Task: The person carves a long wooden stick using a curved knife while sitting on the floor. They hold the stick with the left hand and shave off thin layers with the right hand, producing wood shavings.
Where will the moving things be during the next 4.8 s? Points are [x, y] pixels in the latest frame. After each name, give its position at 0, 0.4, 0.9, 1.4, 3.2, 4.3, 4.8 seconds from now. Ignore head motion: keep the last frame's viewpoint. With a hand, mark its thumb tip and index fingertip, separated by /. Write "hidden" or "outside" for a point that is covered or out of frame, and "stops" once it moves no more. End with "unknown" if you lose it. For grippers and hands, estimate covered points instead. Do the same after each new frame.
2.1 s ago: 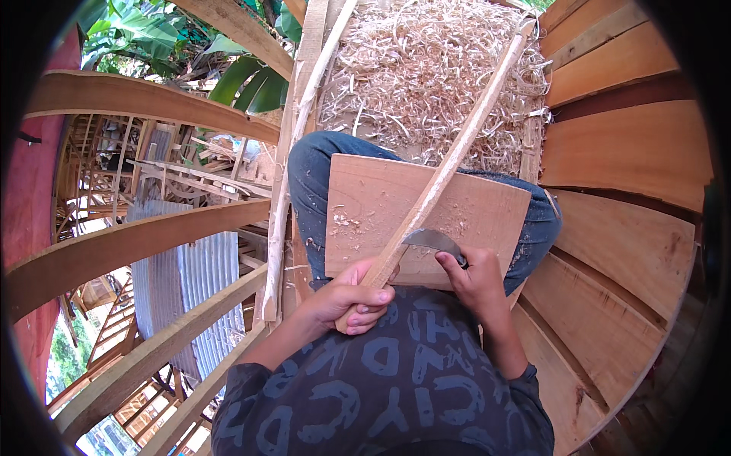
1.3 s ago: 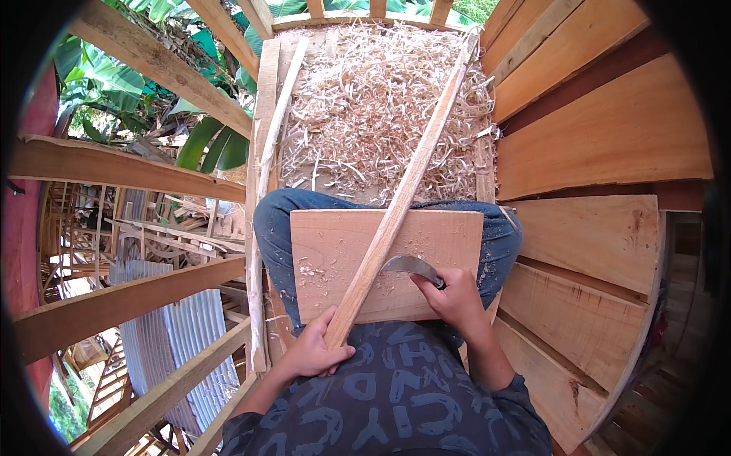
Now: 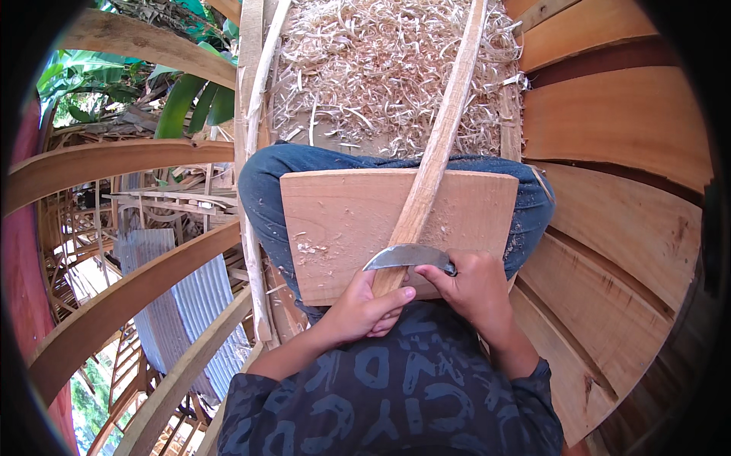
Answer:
long wooden stick: [437, 154] [435, 154] [431, 156] [440, 161] [445, 149] [446, 161] [447, 166]
curved knife: [416, 255] [440, 231] [519, 203] [494, 212] [417, 275] [472, 227] [429, 284]
left hand: [411, 293]/[409, 271] [408, 298]/[406, 277] [403, 310]/[401, 295] [414, 315]/[408, 298] [409, 300]/[397, 275] [417, 305]/[399, 280] [418, 301]/[405, 277]
right hand: [419, 267]/[456, 270] [436, 245]/[473, 249] [505, 216]/[518, 239] [480, 229]/[498, 246] [422, 287]/[450, 286] [470, 246]/[493, 256] [424, 298]/[465, 293]

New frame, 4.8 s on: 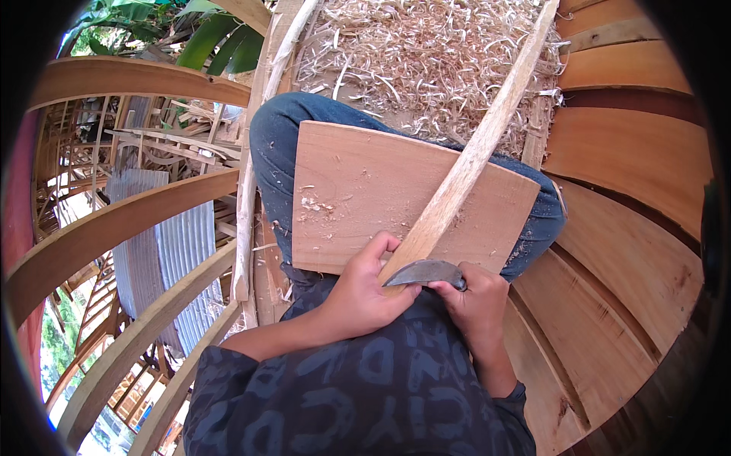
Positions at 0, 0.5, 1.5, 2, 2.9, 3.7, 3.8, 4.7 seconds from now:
curved knife: [431, 271] [553, 226] [531, 241] [441, 271] [519, 203] [446, 263] [471, 238] [447, 262]
left hand: [419, 286]/[410, 258] [417, 302]/[413, 264] [419, 299]/[410, 260] [422, 293]/[412, 256] [415, 309]/[406, 271] [426, 299]/[419, 260] [419, 303]/[412, 264] [428, 302]/[425, 257]
right hand: [424, 284]/[465, 288] [544, 236]/[538, 264] [524, 255]/[526, 279] [430, 284]/[478, 282] [511, 226]/[520, 256] [448, 269]/[483, 278] [481, 246]/[499, 264] [441, 274]/[482, 274]

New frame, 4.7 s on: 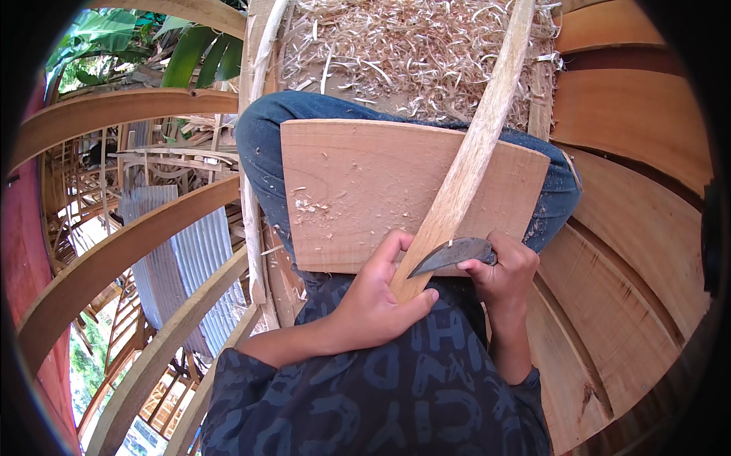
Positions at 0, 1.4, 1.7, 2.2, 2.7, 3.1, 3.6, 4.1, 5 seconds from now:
long wooden stick: [480, 141] [475, 153] [478, 153] [472, 154] [470, 150] [474, 153] [468, 150] [476, 162] [475, 153]
curved knife: [457, 251] [440, 270] [457, 253] [554, 212] [478, 226] [443, 267] [579, 203] [521, 195] [568, 201]
left hand: [436, 297]/[430, 249] [430, 315]/[426, 272] [432, 312]/[429, 270] [420, 321]/[416, 280] [421, 318]/[423, 271] [425, 307]/[417, 267] [415, 300]/[403, 263] [425, 309]/[413, 271] [420, 313]/[411, 274]
right hand: [449, 265]/[496, 260] [431, 291]/[475, 280] [445, 269]/[497, 259] [548, 230]/[548, 255] [492, 214]/[523, 232] [451, 271]/[491, 275] [563, 214]/[561, 242] [509, 221]/[530, 243] [554, 215]/[552, 244]

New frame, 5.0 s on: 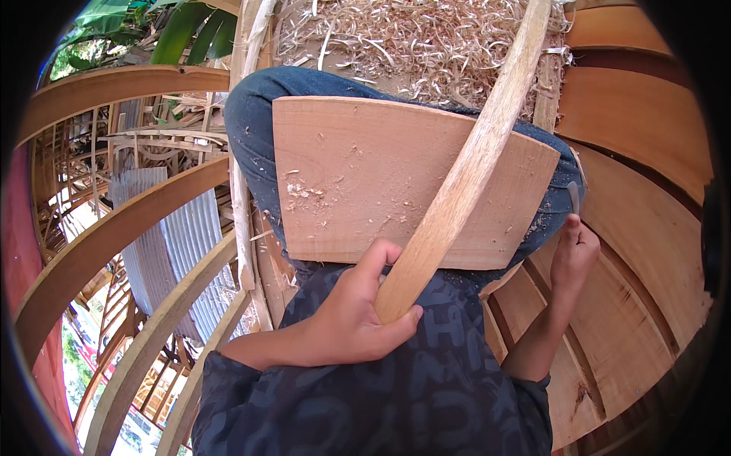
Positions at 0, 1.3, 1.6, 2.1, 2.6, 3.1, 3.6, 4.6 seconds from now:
long wooden stick: [485, 144] [490, 142] [488, 145] [491, 152] [481, 150] [486, 144] [479, 154] [478, 156]
curved knife: [574, 199] [587, 195] [456, 250] [456, 254] [550, 210] [583, 187] [491, 199] [436, 276]
right hand: [561, 213]/[555, 242] [571, 189]/[566, 226] [447, 261]/[495, 259] [467, 261]/[497, 263] [536, 224]/[538, 249] [565, 197]/[562, 227] [495, 204]/[525, 222] [428, 284]/[483, 276]

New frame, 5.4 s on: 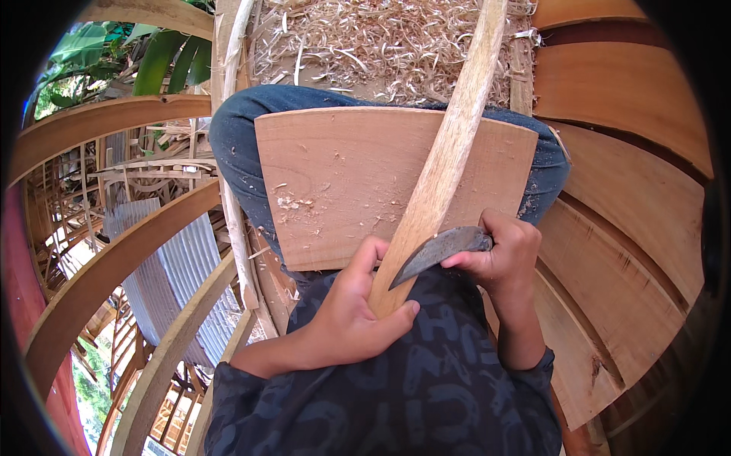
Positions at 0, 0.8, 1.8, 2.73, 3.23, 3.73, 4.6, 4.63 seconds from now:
long wooden stick: [455, 139] [450, 133] [438, 126] [444, 126] [441, 127] [443, 128] [457, 135] [452, 134]
curved knife: [445, 244] [432, 237] [532, 143] [421, 236] [484, 206] [540, 171] [424, 253] [423, 249]
left hand: [419, 306]/[406, 260] [416, 308]/[402, 262] [402, 315]/[388, 260] [405, 305]/[389, 261] [403, 300]/[387, 259] [398, 302]/[381, 260] [413, 304]/[398, 261] [414, 303]/[399, 260]
right hand: [433, 266]/[492, 244] [423, 261]/[477, 245] [523, 165]/[527, 193] [445, 244]/[471, 246] [490, 221]/[507, 235] [535, 187]/[537, 213] [447, 257]/[480, 257] [433, 263]/[471, 262]

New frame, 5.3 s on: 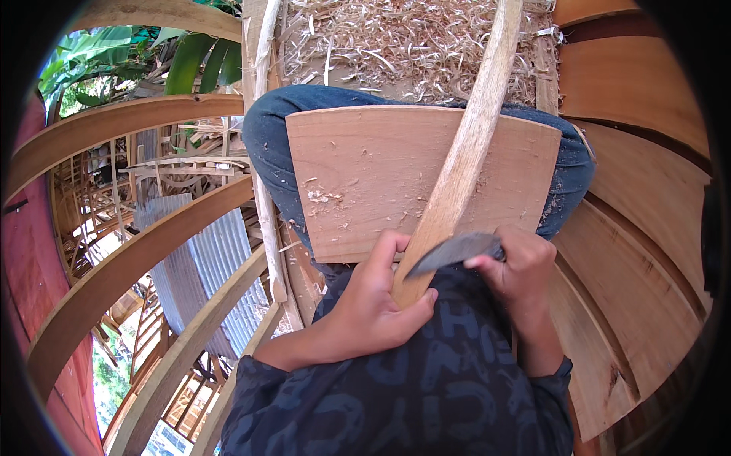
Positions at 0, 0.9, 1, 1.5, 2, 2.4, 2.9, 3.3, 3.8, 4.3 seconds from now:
curved knife: [458, 247] [493, 218] [460, 221] [475, 221] [548, 175] [562, 153] [475, 212] [448, 243] [454, 248] [446, 249]
left hand: [436, 297]/[423, 251] [431, 303]/[422, 260] [430, 305]/[421, 254] [424, 308]/[417, 258] [422, 301]/[408, 259] [415, 305]/[400, 264] [426, 296]/[410, 250] stops
right hand: [461, 255]/[501, 249] [495, 227]/[517, 239] [469, 235]/[507, 237] [481, 234]/[514, 239] [549, 188]/[554, 219] [554, 171]/[558, 194] [475, 219]/[521, 226] [443, 267]/[489, 258] [450, 261]/[491, 254] [449, 262]/[494, 258]

